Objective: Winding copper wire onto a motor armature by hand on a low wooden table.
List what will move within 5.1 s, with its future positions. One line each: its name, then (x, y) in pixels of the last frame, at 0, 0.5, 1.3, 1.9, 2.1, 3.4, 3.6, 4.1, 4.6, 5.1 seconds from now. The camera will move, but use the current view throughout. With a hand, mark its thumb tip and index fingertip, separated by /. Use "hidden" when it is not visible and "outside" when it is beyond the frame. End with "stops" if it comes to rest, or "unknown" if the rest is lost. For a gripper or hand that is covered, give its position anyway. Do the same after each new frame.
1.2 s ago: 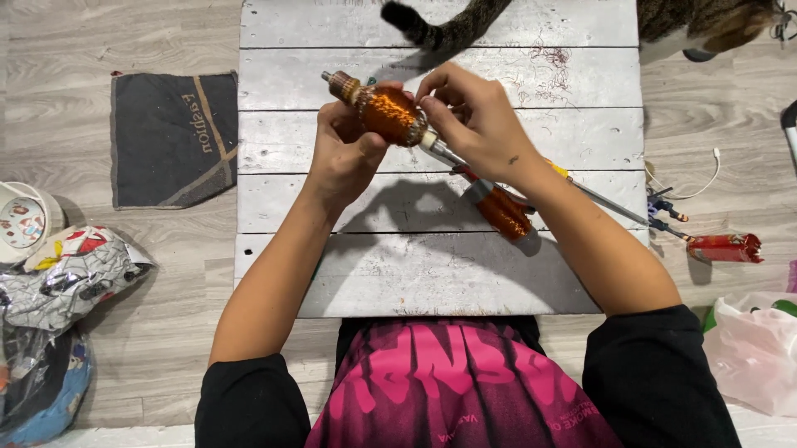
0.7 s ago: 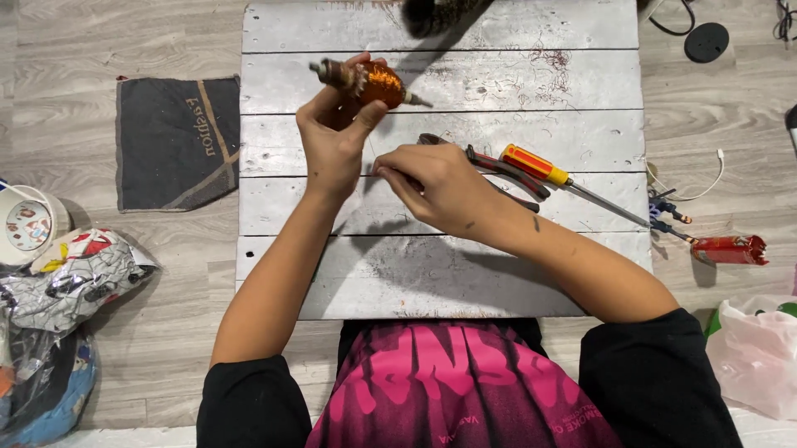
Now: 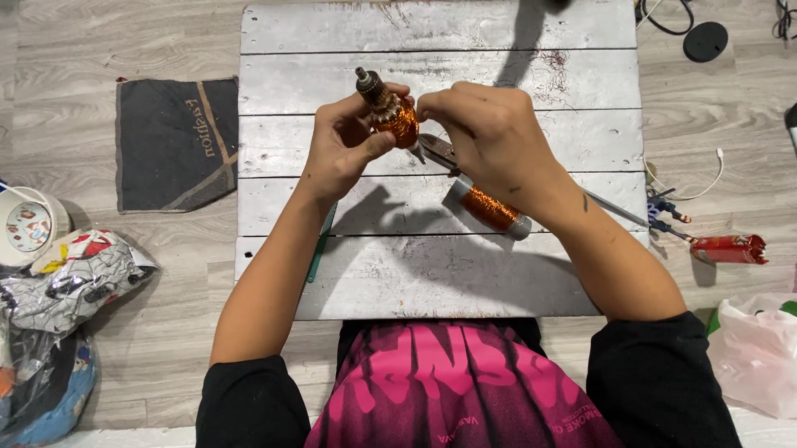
copper-wound motor armature: (395, 119) (402, 133) (377, 115) (368, 84) (369, 86) (391, 102) (400, 122) (367, 77) (341, 69) (351, 74)
left hand: (397, 135)/(406, 92) (399, 149)/(416, 104) (359, 126)/(383, 82) (355, 81)/(366, 58) (356, 85)/(366, 62) (408, 127)/(390, 98) (407, 138)/(400, 108) (355, 92)/(349, 55) (329, 72)/(323, 58) (337, 81)/(324, 62)
right hand: (434, 110)/(420, 108) (427, 99)/(421, 106) (421, 102)/(410, 106) (445, 89)/(427, 92) (454, 79)/(433, 81) (417, 135)/(406, 135) (430, 92)/(424, 102) (371, 203)/(362, 204) (408, 165)/(422, 182) (484, 139)/(467, 45)

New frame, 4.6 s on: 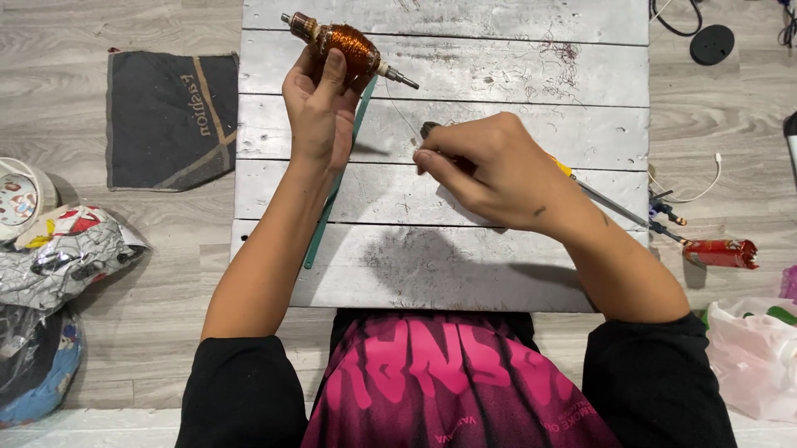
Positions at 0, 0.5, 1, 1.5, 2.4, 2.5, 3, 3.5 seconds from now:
copper-wound motor armature: (350, 50) (360, 55) (384, 71) (347, 46) (382, 70) (378, 63) (413, 96) (402, 105)
left hand: (338, 52)/(332, 37) (346, 62)/(332, 41) (374, 81)/(359, 50) (331, 59)/(314, 41) (380, 80)/(361, 59) (380, 76)/(359, 50) (416, 113)/(407, 70) (383, 127)/(394, 79)
right hand: (419, 153)/(432, 172) (495, 130)/(484, 32) (431, 115)/(420, 53) (455, 125)/(439, 112) (419, 117)/(432, 101) (408, 143)/(416, 133) (470, 93)/(457, 97) (431, 97)/(423, 93)

